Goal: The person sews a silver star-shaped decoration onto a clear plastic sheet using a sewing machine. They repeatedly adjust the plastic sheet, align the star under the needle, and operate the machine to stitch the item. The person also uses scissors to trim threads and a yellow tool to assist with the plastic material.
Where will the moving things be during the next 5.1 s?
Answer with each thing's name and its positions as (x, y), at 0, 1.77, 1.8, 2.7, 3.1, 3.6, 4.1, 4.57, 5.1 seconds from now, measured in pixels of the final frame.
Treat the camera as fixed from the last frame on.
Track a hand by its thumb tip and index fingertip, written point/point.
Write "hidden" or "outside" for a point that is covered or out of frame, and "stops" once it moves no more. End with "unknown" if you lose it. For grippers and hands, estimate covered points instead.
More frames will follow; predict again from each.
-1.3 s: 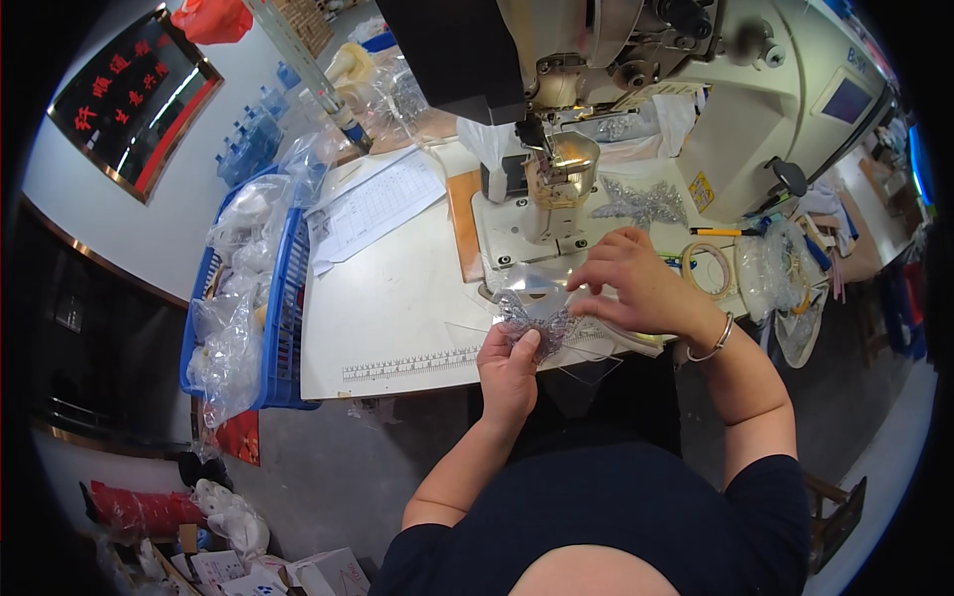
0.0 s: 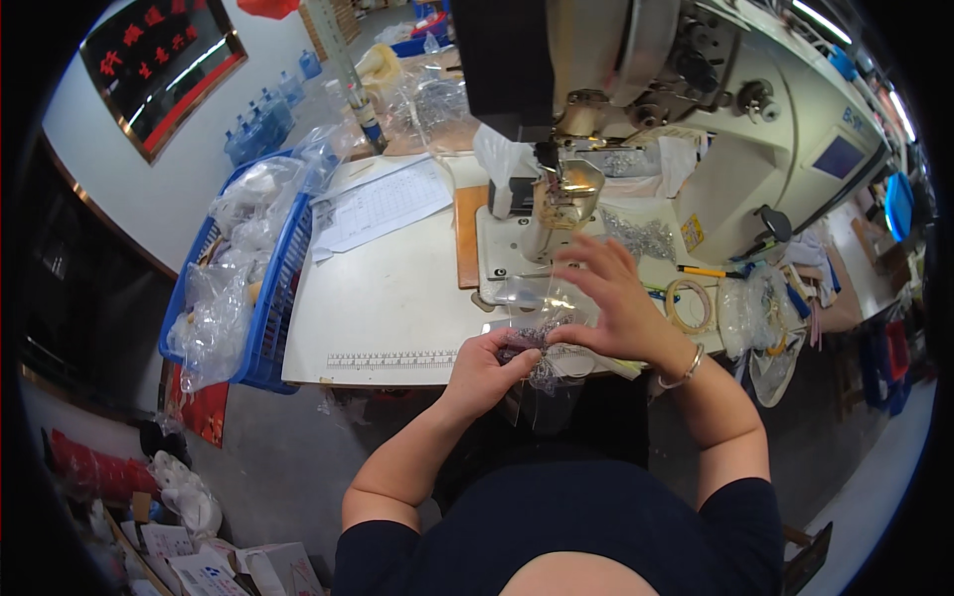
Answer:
silver star decoration with clear plastic sheet: (537, 343) (544, 197) (543, 196) (544, 198) (545, 199) (562, 252) (539, 274) (526, 285) (529, 306)
left hand: (537, 353)/(539, 347) (537, 176)/(543, 181) (535, 173)/(541, 177) (534, 155)/(540, 153) (533, 164)/(542, 138) (451, 241)/(472, 231) (534, 344)/(545, 317) (541, 307)/(522, 275) (526, 304)/(516, 274)
right hand: (554, 318)/(566, 289) (573, 185)/(583, 192) (572, 183)/(581, 191) (575, 183)/(584, 188) (573, 183)/(584, 188) (591, 268)/(594, 265) (576, 288)/(577, 280) (555, 308)/(564, 306) (608, 307)/(610, 290)

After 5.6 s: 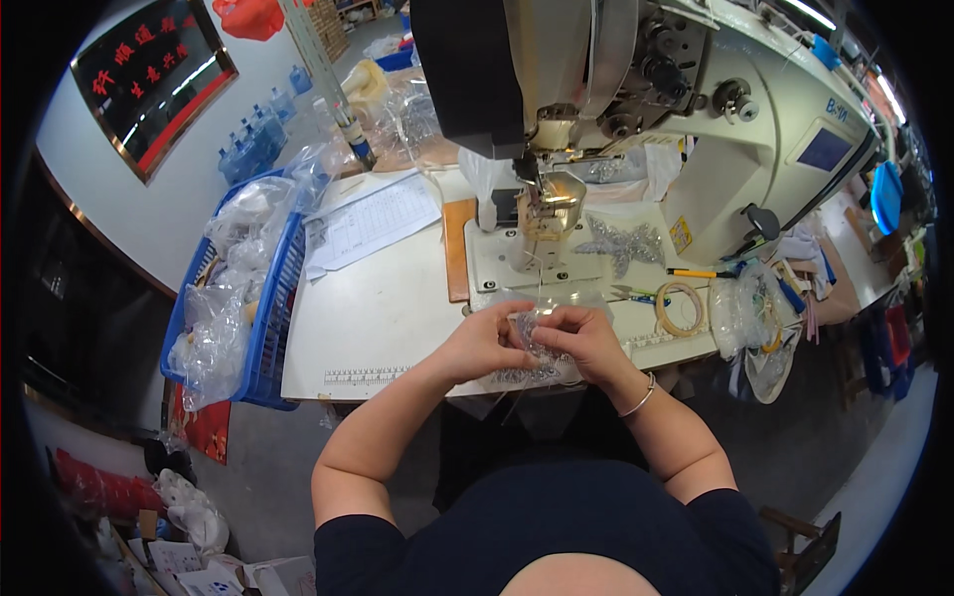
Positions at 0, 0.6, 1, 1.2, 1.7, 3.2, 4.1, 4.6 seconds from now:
silver star decoration with clear plastic sheet: (532, 343) (503, 302) (487, 304) (490, 302) (481, 308) (501, 313) stops
left hand: (534, 362)/(533, 308) (412, 343)/(476, 303) (480, 320)/(482, 291) (486, 316)/(486, 292) (479, 315)/(474, 297) (493, 324)/(493, 305) (478, 325)/(492, 308) (491, 323)/(487, 304)
right hand: (539, 335)/(534, 326) (534, 290)/(535, 279) (519, 301)/(520, 292) (520, 299)/(520, 291) (531, 315)/(527, 301) (530, 316)/(526, 315) stops

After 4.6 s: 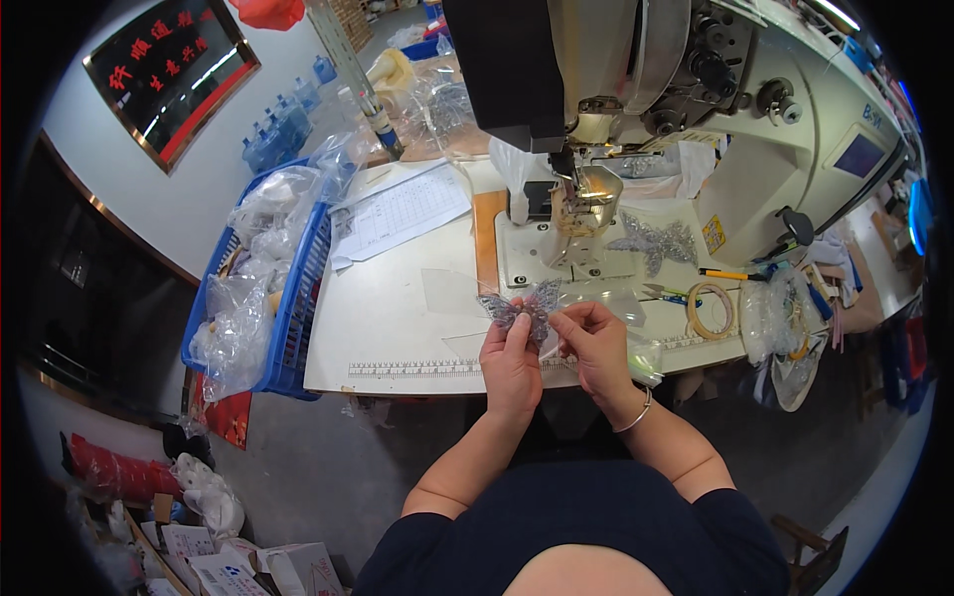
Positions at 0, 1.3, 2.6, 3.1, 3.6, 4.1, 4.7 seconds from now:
silver star decoration with clear plastic sheet: (528, 311) (525, 310) (575, 203) (573, 201) (573, 202) (572, 206) (565, 285)
left hand: (521, 319)/(518, 300) (522, 316)/(519, 298) (530, 194)/(546, 192) (548, 194)/(547, 178) (551, 193)/(546, 183) (549, 190)/(548, 179) (545, 288)/(543, 259)
right hand: (555, 318)/(562, 318) (551, 313)/(554, 306) (597, 193)/(607, 205) (589, 183)/(591, 182) (590, 186)/(586, 187) (588, 184)/(586, 192) (618, 300)/(620, 276)

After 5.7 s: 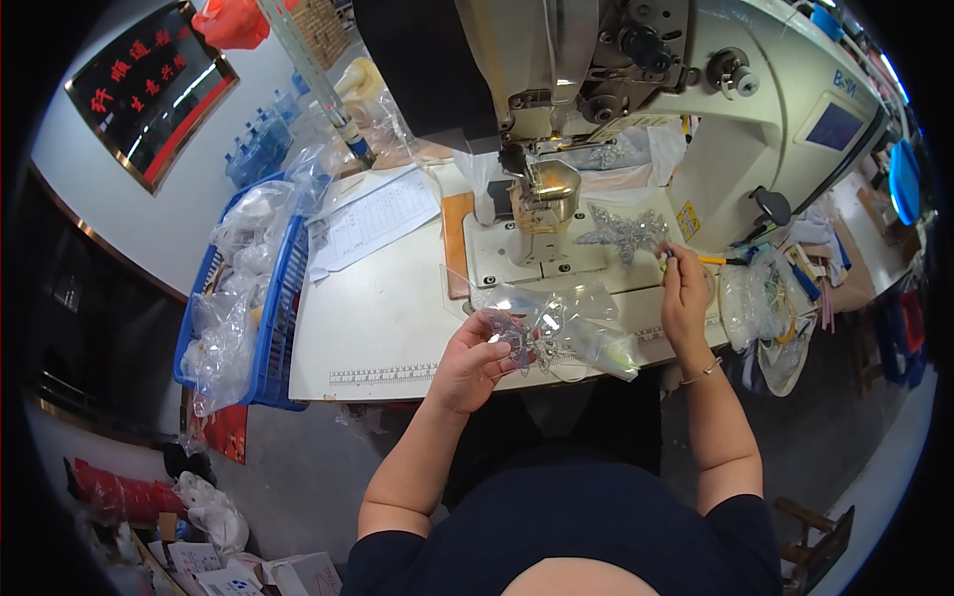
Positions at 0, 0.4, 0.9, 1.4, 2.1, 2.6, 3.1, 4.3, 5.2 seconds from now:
silver star decoration with clear plastic sheet: (534, 337) (534, 342) (531, 342) (537, 338) (548, 352) (548, 351) (536, 338) (529, 358) (475, 311)
small thread scissors: (669, 255) (599, 323) (587, 328) (602, 300) (584, 329) (568, 340) (605, 339) (546, 357) (533, 340)
left hand: (508, 346)/(510, 317) (511, 351)/(513, 321) (512, 349)/(514, 321) (522, 355)/(519, 330) (528, 361)/(535, 353) (525, 363)/(531, 356) (524, 353)/(512, 323) (513, 355)/(521, 344) (475, 334)/(392, 304)
right hand: (660, 270)/(655, 252) (579, 348)/(577, 323) (569, 356)/(562, 330) (597, 324)/(580, 303) (569, 328)/(554, 336) (577, 350)/(581, 330) (576, 348)/(584, 319) (554, 366)/(558, 356) (506, 370)/(511, 315)

